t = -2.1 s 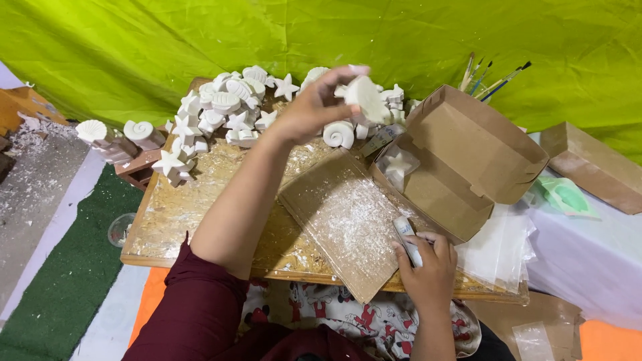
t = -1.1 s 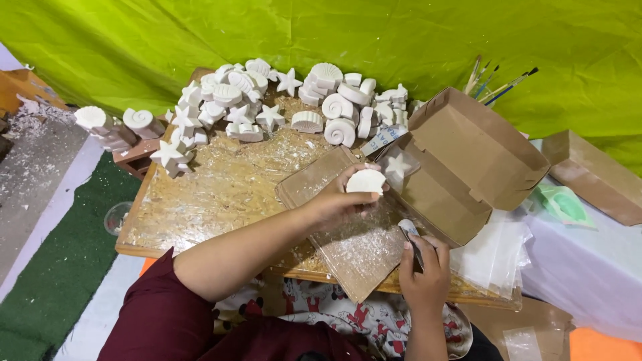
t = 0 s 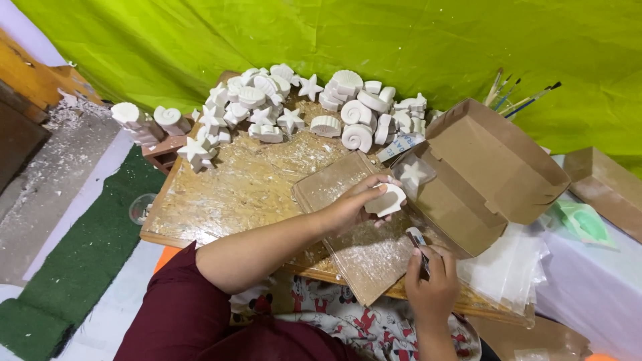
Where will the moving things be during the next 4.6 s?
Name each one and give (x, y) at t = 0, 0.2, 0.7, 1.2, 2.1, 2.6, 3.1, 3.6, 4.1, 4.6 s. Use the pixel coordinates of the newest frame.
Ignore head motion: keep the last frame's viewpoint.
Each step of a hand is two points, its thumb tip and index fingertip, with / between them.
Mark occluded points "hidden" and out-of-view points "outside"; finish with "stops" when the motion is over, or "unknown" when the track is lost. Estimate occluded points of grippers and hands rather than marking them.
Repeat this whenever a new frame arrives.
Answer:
white plaster scallop shell: (385, 201) (387, 202) (384, 198) (371, 170) (364, 159) (355, 159) (356, 160) (359, 166) stops
folded sandpaper strip: (419, 248) (418, 247) (430, 219) (397, 157) (379, 175) (398, 165) (404, 163) (402, 162) (392, 164) (398, 163)
left hand: (386, 192)/(397, 186) (388, 194)/(398, 188) (374, 181)/(393, 180) (357, 158)/(373, 151) (346, 143)/(369, 134) (347, 143)/(367, 136) (347, 144)/(368, 139) (350, 150)/(370, 144) stops
right hand: (419, 254)/(419, 249) (417, 254)/(418, 249) (427, 232)/(430, 226) (388, 171)/(386, 158) (370, 185)/(368, 175) (388, 174)/(386, 162) (395, 171)/(391, 160) (393, 170)/(389, 159) (381, 176)/(379, 164) (391, 171)/(387, 162)

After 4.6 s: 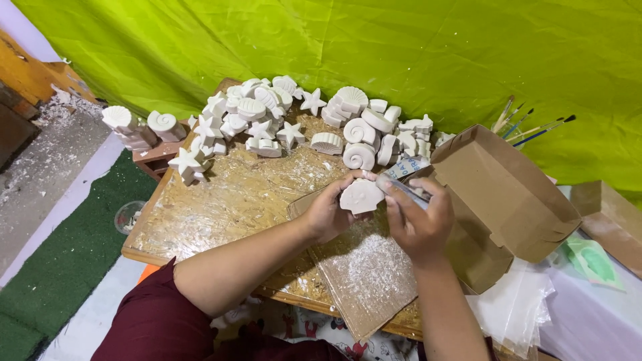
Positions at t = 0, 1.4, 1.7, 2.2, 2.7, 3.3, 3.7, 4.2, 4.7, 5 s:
folded sandpaper strip: (402, 192) (383, 204) (386, 205) (381, 207) (393, 203) (375, 206) (399, 195) (397, 194) (392, 194) (381, 201)
right hand: (394, 200)/(390, 190) (375, 216)/(370, 207) (375, 215)/(371, 204) (371, 218)/(369, 209) (383, 214)/(381, 205) (367, 218)/(362, 209) (390, 204)/(388, 195) (388, 204)/(384, 194) (382, 203)/(380, 194) (374, 212)/(372, 203)

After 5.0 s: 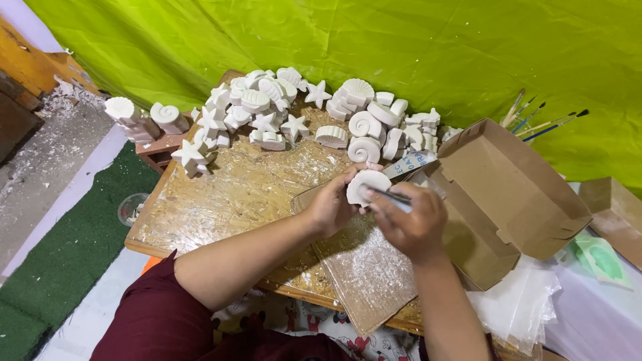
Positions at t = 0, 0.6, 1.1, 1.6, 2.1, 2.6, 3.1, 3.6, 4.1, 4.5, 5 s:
folded sandpaper strip: (386, 196) (397, 190) (403, 190) (401, 191) (400, 192) (384, 195) (376, 196) (392, 189) (403, 184) stops
left hand: (356, 174)/(372, 165) (356, 175)/(375, 169) (355, 173)/(373, 168) (357, 174)/(374, 167) (362, 179)/(378, 176) (357, 180)/(375, 166) (359, 185)/(377, 167) stops
right hand: (379, 206)/(377, 197) (388, 203)/(387, 194) (395, 199)/(393, 192) (394, 199)/(391, 191) (392, 203)/(389, 193) (376, 205)/(373, 195) (367, 206)/(363, 195) (382, 197)/(378, 187) (396, 191)/(391, 181) (398, 191)/(394, 181) (401, 191)/(396, 183)

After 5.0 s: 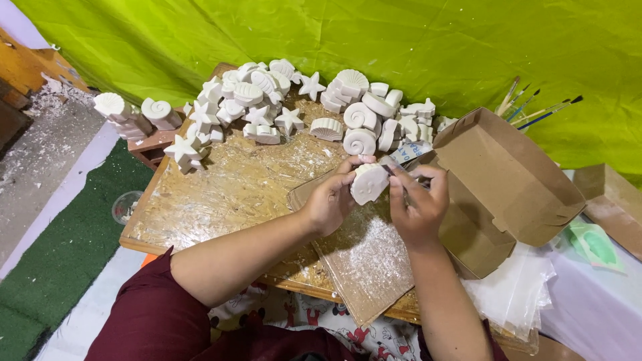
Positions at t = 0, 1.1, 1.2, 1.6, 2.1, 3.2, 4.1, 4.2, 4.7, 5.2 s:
white plaster scallop shell: (369, 183) (366, 180) (365, 180) (365, 182) (360, 177) stops
folded sandpaper strip: (401, 172) (399, 174) (393, 181) (398, 176) (395, 179) (385, 186) (367, 193) (376, 189) (375, 188) (384, 184)
left hand: (351, 179)/(367, 158) (350, 174)/(370, 155) (351, 174)/(369, 155) (351, 174)/(370, 157) (344, 169)/(362, 154) (338, 163)/(357, 146) stops
right hand: (396, 182)/(392, 174) (394, 180)/(391, 172) (385, 188)/(382, 181) (393, 184)/(390, 179) (388, 188)/(384, 177) (378, 196)/(373, 187) (362, 202)/(361, 195) (371, 199)/(370, 190) (371, 198)/(368, 190) (380, 194)/(376, 187)

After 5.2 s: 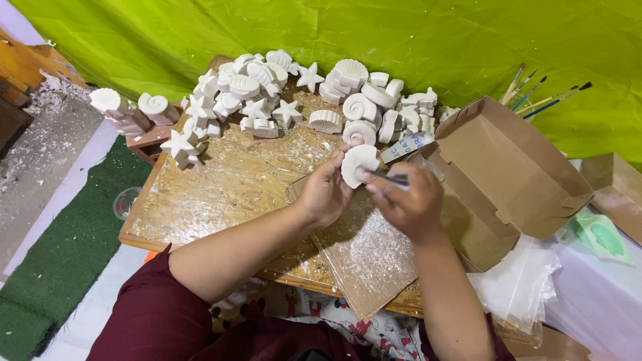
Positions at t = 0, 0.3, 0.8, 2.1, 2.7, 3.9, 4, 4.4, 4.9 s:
folded sandpaper strip: (384, 178) (391, 175) (386, 178) (399, 164) (403, 166) (375, 176) (389, 172) stops
left hand: (339, 158)/(356, 142) (342, 158)/(360, 146) (350, 162)/(367, 150) (344, 159)/(357, 141) (343, 158)/(355, 144) (330, 148)/(357, 142) (329, 146)/(357, 139) (331, 145)/(354, 133) (333, 148)/(357, 137)
right hand: (380, 188)/(375, 180) (382, 187)/(379, 179) (379, 189)/(376, 182) (414, 160)/(400, 158) (420, 166)/(407, 163) (372, 183)/(368, 175) (383, 180)/(376, 166) (376, 180)/(371, 171) (384, 182)/(381, 175)

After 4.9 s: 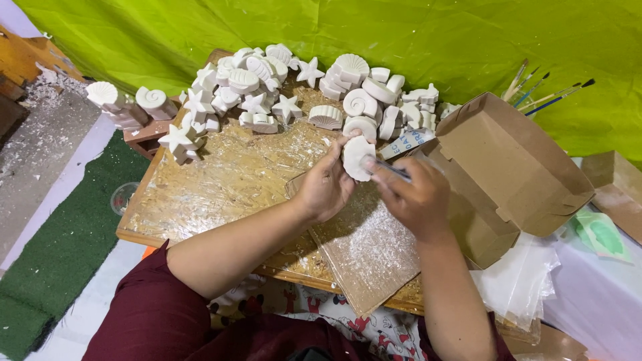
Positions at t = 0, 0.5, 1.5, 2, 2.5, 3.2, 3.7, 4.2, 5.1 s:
folded sandpaper strip: (387, 168) (388, 170) (378, 176) (375, 178) (368, 178) (380, 170) (379, 172) (396, 167) (356, 194)
left hand: (332, 144)/(357, 133) (332, 145)/(360, 134) (328, 138)/(356, 129) (326, 140)/(355, 129) (322, 141)/(351, 130) (324, 138)/(354, 129) (320, 138)/(348, 127) (330, 139)/(365, 135) (330, 136)/(359, 132)
right hand: (384, 178)/(381, 172) (379, 179)/(379, 168) (376, 183)/(370, 176) (364, 188)/(364, 178) (359, 187)/(357, 177) (373, 180)/(369, 170) (374, 182)/(369, 171) (386, 176)/(384, 168) (352, 206)/(346, 185)

